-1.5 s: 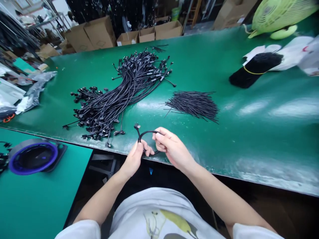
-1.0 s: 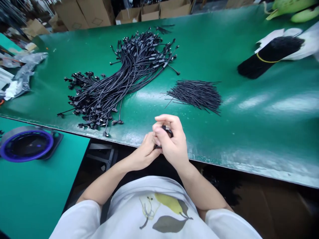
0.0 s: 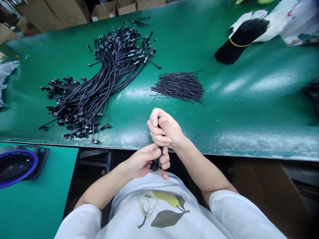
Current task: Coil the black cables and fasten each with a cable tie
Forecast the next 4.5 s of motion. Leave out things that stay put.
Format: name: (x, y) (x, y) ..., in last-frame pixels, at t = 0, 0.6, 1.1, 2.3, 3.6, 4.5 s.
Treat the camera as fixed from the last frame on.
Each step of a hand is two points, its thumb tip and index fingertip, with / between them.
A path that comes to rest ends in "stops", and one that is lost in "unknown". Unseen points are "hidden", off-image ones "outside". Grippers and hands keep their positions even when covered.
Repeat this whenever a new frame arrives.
black cable with connectors: (158, 156) (130, 122) (128, 123) (131, 123) (157, 143) (156, 128)
left hand: (161, 147)/(166, 152) (136, 123)/(138, 127) (132, 122)/(134, 125) (135, 124)/(136, 126) (156, 142)/(153, 151) (152, 131)/(151, 140)
right hand: (164, 114)/(156, 123) (143, 134)/(145, 119) (140, 138)/(139, 135) (140, 141)/(136, 138) (161, 142)/(162, 143) (178, 115)/(174, 111)

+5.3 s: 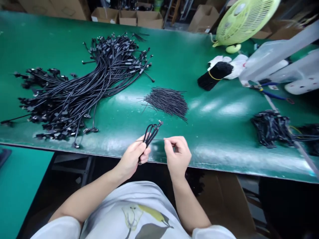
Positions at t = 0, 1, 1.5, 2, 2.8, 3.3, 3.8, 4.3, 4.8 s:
black cable with connectors: (148, 139) (136, 154) (139, 157) (142, 152) (139, 161) (130, 133) (122, 155) (143, 136) (166, 147)
thin black cable tie: (159, 139) (132, 146) (135, 149) hidden hidden hidden hidden hidden hidden
left hand: (148, 142)/(151, 139) (138, 154)/(139, 160) (138, 156)/(133, 165) (137, 151)/(135, 162) (140, 157)/(139, 162) (118, 126)/(138, 128) (118, 141)/(139, 148) (142, 144)/(145, 136) (165, 150)/(162, 150)
right hand: (168, 140)/(165, 144) (139, 156)/(134, 144) (142, 157)/(137, 152) (139, 161)/(136, 159) (142, 159)/(145, 158) (133, 138)/(133, 139) (130, 154)/(132, 160) (142, 142)/(144, 151) (169, 138)/(161, 139)

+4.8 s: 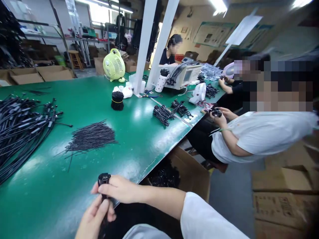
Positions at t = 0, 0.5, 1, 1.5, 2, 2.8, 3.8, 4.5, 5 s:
left hand: (102, 198)/(106, 196) outside/(56, 227) outside outside outside unknown

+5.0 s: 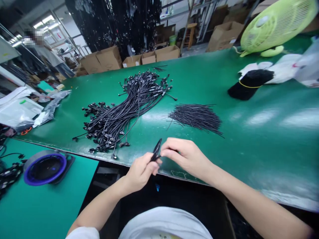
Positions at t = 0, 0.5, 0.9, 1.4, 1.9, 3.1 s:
black cable with connectors: (157, 151) (154, 144) (162, 178) (166, 189) hidden (164, 173)
left hand: (155, 160)/(160, 163) (150, 149)/(154, 161) (167, 190)/(166, 198) (164, 180)/(171, 199) (164, 189)/(163, 201) (159, 176)/(160, 189)
right hand: (160, 152)/(162, 152) (160, 141)/(159, 149) (162, 179)/(157, 171) (173, 160)/(161, 169) (172, 165)/(165, 172) (177, 117)/(173, 118)

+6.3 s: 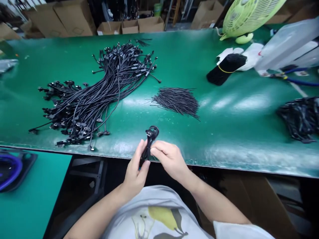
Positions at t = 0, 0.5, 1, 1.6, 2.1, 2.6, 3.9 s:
black cable with connectors: (149, 145) (184, 126) hidden hidden hidden hidden hidden
black cable with connectors: hidden hidden hidden hidden (118, 96) (84, 137) (131, 153)
left hand: (148, 160)/(141, 140) (159, 159)/(157, 142) (112, 143)/(117, 134) (105, 122)/(106, 123) (57, 152)/(66, 156) (84, 146)/(92, 143) (127, 155)/(134, 151)
right hand: (152, 146)/(154, 156) (187, 130)/(181, 128) unknown

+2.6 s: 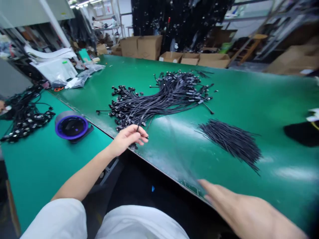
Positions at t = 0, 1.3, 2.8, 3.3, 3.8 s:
black cable with connectors: (142, 129) (172, 162) (180, 187) hidden hidden
left hand: (142, 137)/(144, 137) (170, 162)/(174, 162) (180, 182)/(181, 199) (171, 185)/(167, 193) (177, 212)/(168, 215)
right hand: (201, 191)/(195, 190) (181, 184)/(177, 186) (188, 151)/(180, 157) unknown

